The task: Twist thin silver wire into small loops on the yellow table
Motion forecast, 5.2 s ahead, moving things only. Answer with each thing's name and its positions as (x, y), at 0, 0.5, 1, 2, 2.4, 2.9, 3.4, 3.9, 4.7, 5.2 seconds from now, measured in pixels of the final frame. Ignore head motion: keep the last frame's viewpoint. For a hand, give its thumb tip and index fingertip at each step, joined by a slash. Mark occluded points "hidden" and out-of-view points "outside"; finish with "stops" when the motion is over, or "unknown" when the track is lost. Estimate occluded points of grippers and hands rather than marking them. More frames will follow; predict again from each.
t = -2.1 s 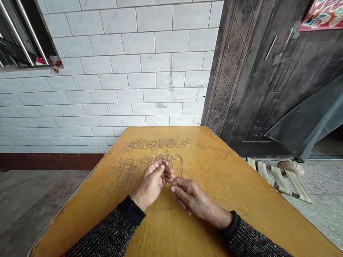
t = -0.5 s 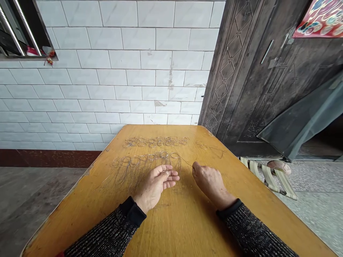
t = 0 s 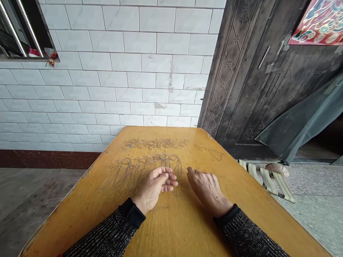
thin silver looped wire: (169, 176) (168, 175) (172, 180) (183, 168) (182, 169) (183, 172) (185, 175) (183, 178) (177, 165) (178, 163)
thin silver curled wire: (185, 167) (180, 169) (198, 146) (186, 141) stops
left hand: (170, 174)/(171, 173) (170, 172)/(171, 172) (175, 177)/(177, 179) (184, 165)/(182, 160) (181, 170)/(180, 168) (181, 171)/(181, 169) (182, 172)/(181, 168) (179, 169)/(178, 168) (170, 162)/(167, 162) (168, 161)/(167, 163)
right hand: (195, 176)/(191, 178) (184, 173)/(185, 180) (202, 150)/(200, 152) (186, 171)/(184, 176) (187, 170)/(185, 168) (187, 170)/(185, 174) (189, 169)/(186, 173) (189, 168)/(187, 169) (193, 164)/(197, 165) (194, 161)/(195, 165)

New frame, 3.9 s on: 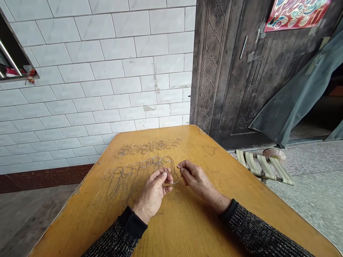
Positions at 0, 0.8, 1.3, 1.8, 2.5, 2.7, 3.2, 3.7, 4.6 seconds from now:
thin silver looped wire: (175, 181) (167, 168) (168, 167) (169, 166) (168, 177) (166, 175) (168, 172) (169, 170) (165, 168)
left hand: (169, 173)/(169, 172) (159, 167)/(158, 167) (158, 166)/(158, 167) (160, 166)/(158, 167) (165, 170)/(169, 171) (162, 168)/(167, 170) (163, 168)/(167, 168) (162, 169)/(166, 167) (154, 164)/(156, 164)
right hand: (180, 170)/(178, 171) (183, 165)/(187, 165) (183, 162)/(186, 165) (186, 161)/(188, 164) (172, 177)/(171, 180) (172, 177)/(171, 180) (175, 173)/(172, 176) (177, 171)/(174, 173) (179, 172)/(177, 174)

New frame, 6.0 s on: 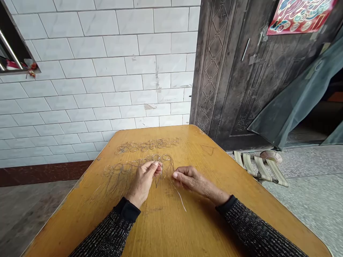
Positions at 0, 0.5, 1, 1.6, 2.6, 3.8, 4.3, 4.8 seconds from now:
thin silver looped wire: (173, 181) (177, 177) (174, 162) (170, 169) (174, 173) (174, 169) stops
left hand: (158, 163)/(162, 166) (150, 158)/(154, 156) (154, 161)/(156, 160) (172, 177)/(171, 181) (171, 177)/(174, 181) (206, 212)/(220, 210) (208, 219)/(213, 219) (211, 223)/(207, 221)
right hand: (172, 175)/(177, 184) (173, 174)/(178, 181) (175, 159)/(176, 163) (170, 158)/(173, 164) (171, 164)/(170, 167) (174, 162)/(175, 166) (186, 148)/(184, 148) (175, 145)/(176, 145)

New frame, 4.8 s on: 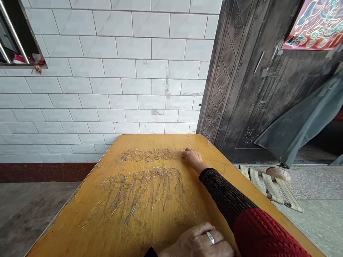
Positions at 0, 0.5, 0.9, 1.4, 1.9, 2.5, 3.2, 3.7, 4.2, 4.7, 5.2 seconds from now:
thin silver wire piece: hidden hidden hidden (221, 218) (230, 227) (230, 227) (232, 236) (245, 248) (250, 252) (243, 241) (246, 255)
thin silver wire loop: hidden hidden hidden (228, 213) (240, 231) (240, 231) (240, 238) outside outside (255, 248) outside
left hand: outside outside outside (207, 226)/(218, 228) (224, 253)/(236, 255) (217, 256)/outside (209, 238)/(223, 238) (211, 242)/(228, 247) (212, 239)/(228, 242) (215, 233)/(223, 229) (217, 233)/(224, 241)
right hand: (182, 156)/(183, 156) (184, 154)/(180, 149) (189, 161)/(187, 162) (235, 231)/(219, 218) (246, 231)/(241, 232) (250, 225)/(249, 231) (228, 224)/(223, 228) (252, 231)/(243, 234) (259, 239)/(248, 239) (246, 241)/(233, 239) (240, 252)/outside

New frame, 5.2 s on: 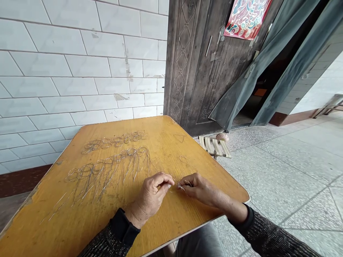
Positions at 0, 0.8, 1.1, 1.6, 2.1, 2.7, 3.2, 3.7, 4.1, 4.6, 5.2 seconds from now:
thin silver wire piece: (177, 186) (174, 184) (172, 181) (173, 182) (177, 192) (178, 190) (180, 196) (169, 179) (161, 174) (160, 173) (158, 170)
thin silver wire loop: (182, 186) (172, 166) (180, 170) (179, 177) (178, 177) (178, 176) (190, 154) stops
left hand: (170, 183)/(174, 186) (169, 184)/(173, 187) (164, 179)/(168, 180) (162, 179)/(169, 177) (176, 194)/(176, 194) (171, 186)/(172, 189) (175, 194)/(175, 196) (157, 177)/(167, 176) (148, 171)/(158, 168) (149, 166)/(150, 165) (146, 171)/(149, 176)
right hand: (186, 190)/(190, 196) (182, 175)/(177, 176) (193, 175)/(186, 175) (191, 181)/(184, 182) (190, 182)/(183, 182) (185, 186)/(182, 185) (196, 151)/(191, 152) (176, 145)/(173, 151) (153, 160)/(155, 168) (152, 160)/(155, 168) (160, 168)/(160, 171)

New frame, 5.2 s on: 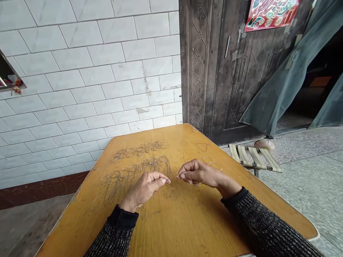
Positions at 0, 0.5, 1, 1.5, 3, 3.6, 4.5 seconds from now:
thin silver wire piece: (175, 179) (175, 188) (181, 182) (175, 172) (171, 173) stops
left hand: (166, 180)/(169, 185) (167, 194)/(169, 203) (183, 182)/(182, 190) (175, 175)/(174, 176) (159, 168)/(165, 174) (165, 169)/(165, 165) (161, 172)/(169, 165)
right hand: (179, 178)/(180, 181) (185, 186)/(183, 189) (181, 182)/(181, 185) (179, 163)/(181, 172) (176, 176)/(178, 181) (177, 173)/(176, 176) (177, 176)/(176, 179)

